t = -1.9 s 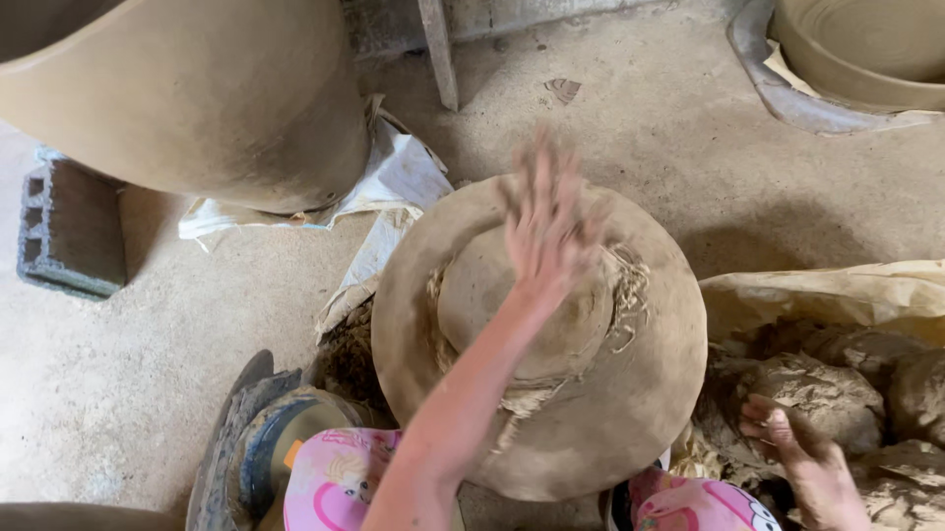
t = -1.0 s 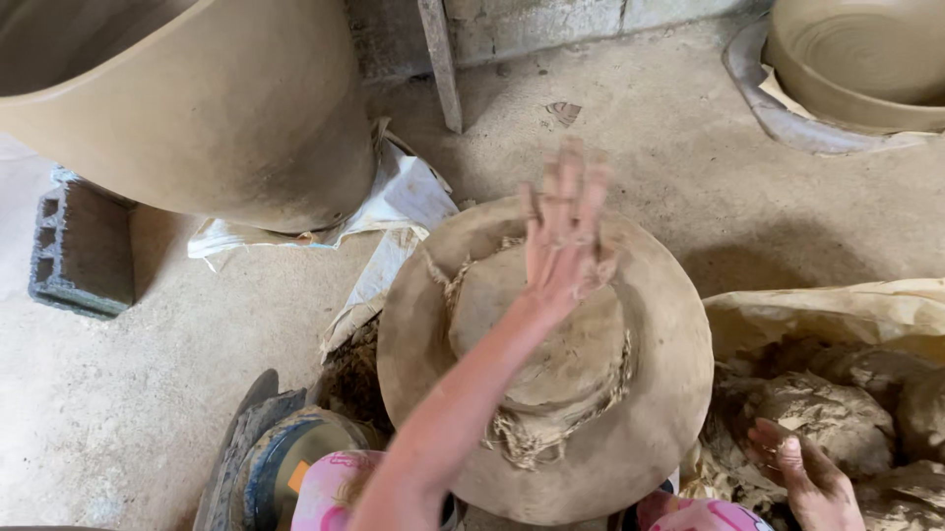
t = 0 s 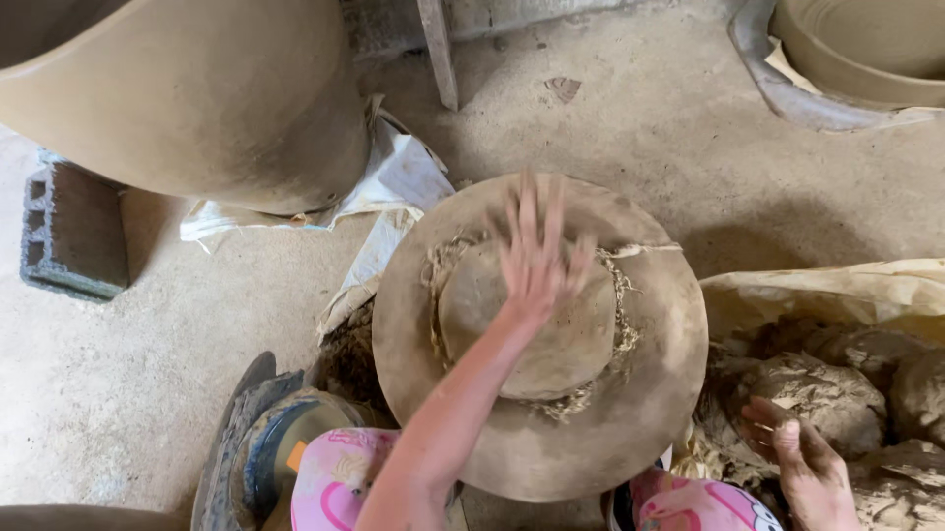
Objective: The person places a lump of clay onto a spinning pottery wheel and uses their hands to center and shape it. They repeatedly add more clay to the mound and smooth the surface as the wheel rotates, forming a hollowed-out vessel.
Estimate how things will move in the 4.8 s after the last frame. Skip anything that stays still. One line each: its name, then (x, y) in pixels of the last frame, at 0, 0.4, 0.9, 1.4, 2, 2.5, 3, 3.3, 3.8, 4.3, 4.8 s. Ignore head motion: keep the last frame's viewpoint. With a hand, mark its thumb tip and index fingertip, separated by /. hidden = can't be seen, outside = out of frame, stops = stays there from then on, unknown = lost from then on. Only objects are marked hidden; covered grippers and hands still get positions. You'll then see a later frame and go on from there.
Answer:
left hand: (591, 258)/(565, 206) (592, 271)/(587, 213) (592, 261)/(570, 211) (579, 259)/(551, 215) (564, 289)/(554, 245) (561, 291)/(547, 246) (571, 305)/(563, 259) (576, 266)/(555, 220) (577, 267)/(561, 219) (581, 303)/(576, 259) (472, 270)/(449, 242)
right hand: (787, 422)/(761, 408) (797, 425)/(769, 409) (791, 395)/(769, 379) (715, 296)/(728, 302) (730, 415)/(715, 411) (743, 408)/(724, 391) (756, 406)/(733, 389) (770, 405)/(742, 386) (787, 400)/(758, 381) (767, 376)/(754, 362) (685, 358)/(695, 353)

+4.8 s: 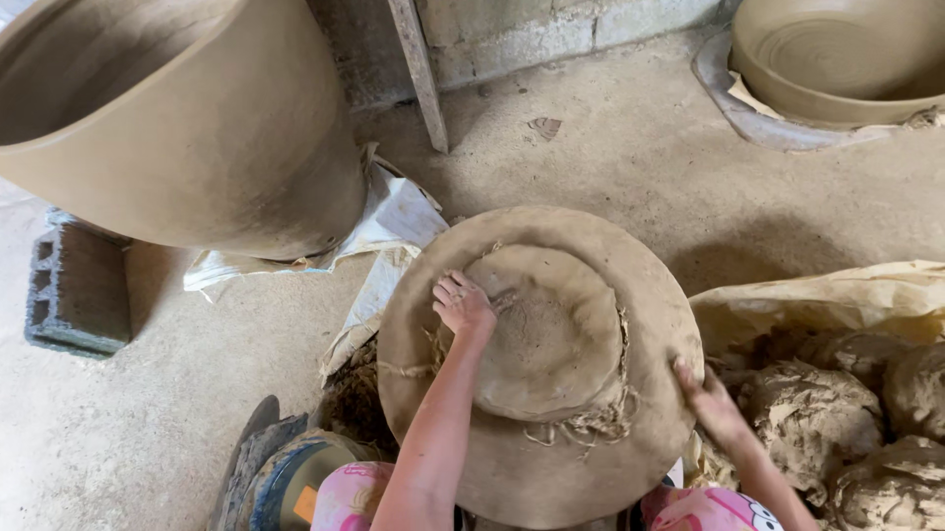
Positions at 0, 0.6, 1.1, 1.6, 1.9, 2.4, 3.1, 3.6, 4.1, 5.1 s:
lump of clay: (534, 330) (536, 338) (535, 347) (528, 342) (536, 349) (535, 351) (528, 350) (521, 347) stops
left hand: (472, 293)/(448, 268) (503, 271)/(498, 256) (513, 295)/(492, 268) (502, 280)/(507, 225) (510, 276)/(503, 257) (521, 286)/(496, 253) (526, 296)/(506, 260) (535, 301)/(500, 242) (515, 281)/(519, 251) (506, 272)/(498, 257)
right hand: (682, 369)/(692, 364) (604, 287)/(604, 254) (558, 296)/(564, 249) (547, 293)/(550, 237) (550, 294)/(556, 253) (576, 312)/(601, 279) (551, 304)/(546, 256) (564, 313)/(582, 269) (554, 307)/(583, 244) (566, 321)/(581, 274)

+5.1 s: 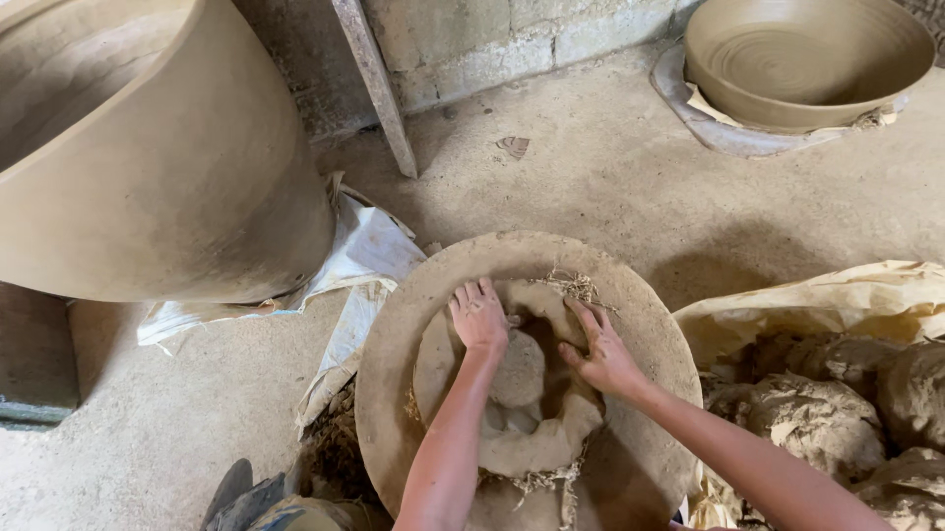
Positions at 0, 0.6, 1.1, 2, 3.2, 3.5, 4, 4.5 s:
left hand: (490, 297)/(481, 282) (507, 309)/(484, 282) (502, 303)/(475, 266) (500, 291)/(496, 278) (494, 290)/(490, 275) (505, 302)/(477, 269) (493, 303)/(482, 274) (488, 294)/(480, 278)
right hand: (559, 348)/(570, 297) (545, 323)/(539, 265) (560, 334)/(575, 278) (551, 325)/(544, 275) (542, 325)/(543, 266) (554, 337)/(567, 281) (551, 322)/(572, 267) (556, 341)/(577, 295)

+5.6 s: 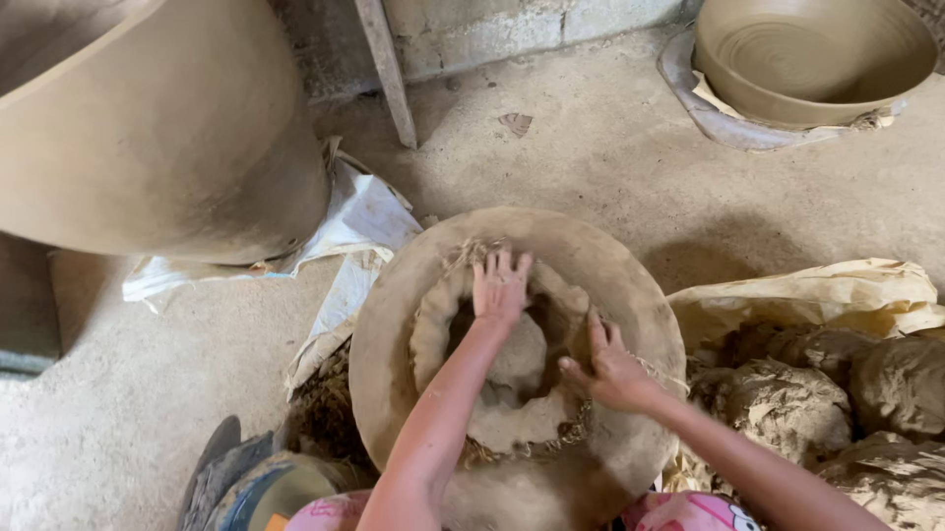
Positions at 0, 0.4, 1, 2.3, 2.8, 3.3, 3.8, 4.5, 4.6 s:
round pottery wheel: (518, 370) (510, 358) (506, 371) (521, 353) (515, 364) (520, 363) (516, 350) (517, 356) (515, 362)
lump of clay: (506, 354) (504, 333) (510, 341) (526, 322) (526, 338) (527, 339) (521, 330) (517, 333) (516, 336)
left hand: (505, 276)/(523, 242) (449, 327)/(418, 306) (455, 350)/(423, 328) (461, 333)/(417, 307) (465, 347)/(419, 318) (466, 349)/(424, 320) (470, 354)/(428, 319) (486, 372)/(435, 359) (489, 371)/(436, 365)
right hand: (565, 359)/(592, 302) (511, 321)/(523, 328) (530, 374)/(526, 368) (528, 352)/(525, 349) (542, 363)/(542, 361) (539, 358)/(539, 360) (533, 352)/(540, 351) (547, 356)/(551, 354) (551, 360)/(556, 358)

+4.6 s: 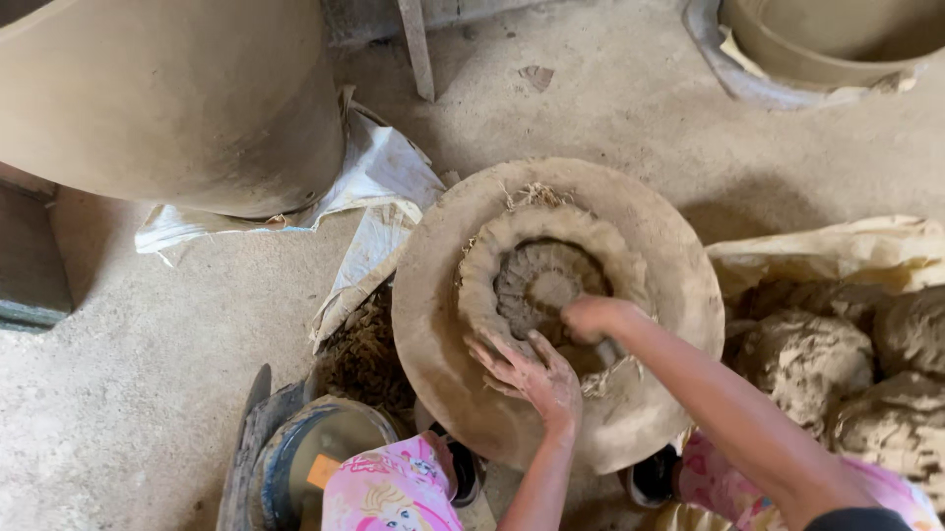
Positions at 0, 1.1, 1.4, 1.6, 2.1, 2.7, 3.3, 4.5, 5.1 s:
left hand: (532, 327)/(480, 320) (513, 308)/(464, 282) (525, 329)/(480, 314) (504, 316)/(464, 295) (495, 301)/(453, 281) (496, 303)/(451, 284) (547, 344)/(492, 333) (526, 328)/(470, 326) (493, 290)/(441, 238)
right hand: (584, 321)/(587, 320) (569, 316)/(565, 317) (575, 311)/(577, 310) (564, 305)/(570, 305) (578, 310)/(586, 311) (568, 305)/(564, 303) (587, 317)/(586, 312) (540, 290)/(538, 295) (540, 289)/(551, 290)

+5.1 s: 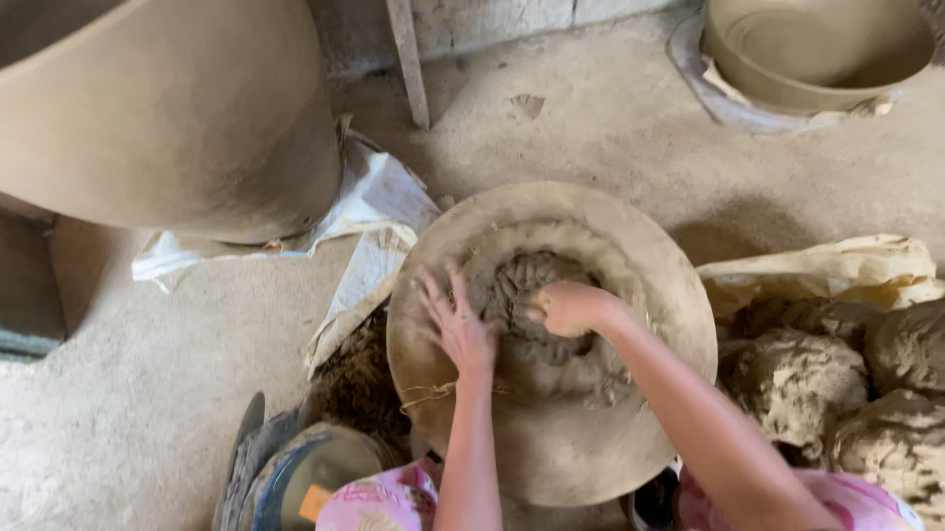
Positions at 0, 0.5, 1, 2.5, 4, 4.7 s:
round pottery wheel: (552, 342) (553, 336) (555, 349) (573, 312) stops
lump of clay: (554, 310) (554, 308) (557, 327) (560, 289) (571, 294) (560, 290)
left hand: (495, 313)/(443, 263) (532, 352)/(485, 337) (483, 331)/(444, 299) (495, 383)/(452, 328) (507, 390)/(467, 334) (501, 385)/(457, 337)
right hand: (541, 311)/(552, 313) (540, 307)/(547, 300) (545, 322)/(556, 319) (718, 372)/(764, 379) (726, 301)/(751, 298) (554, 521)/(547, 499)

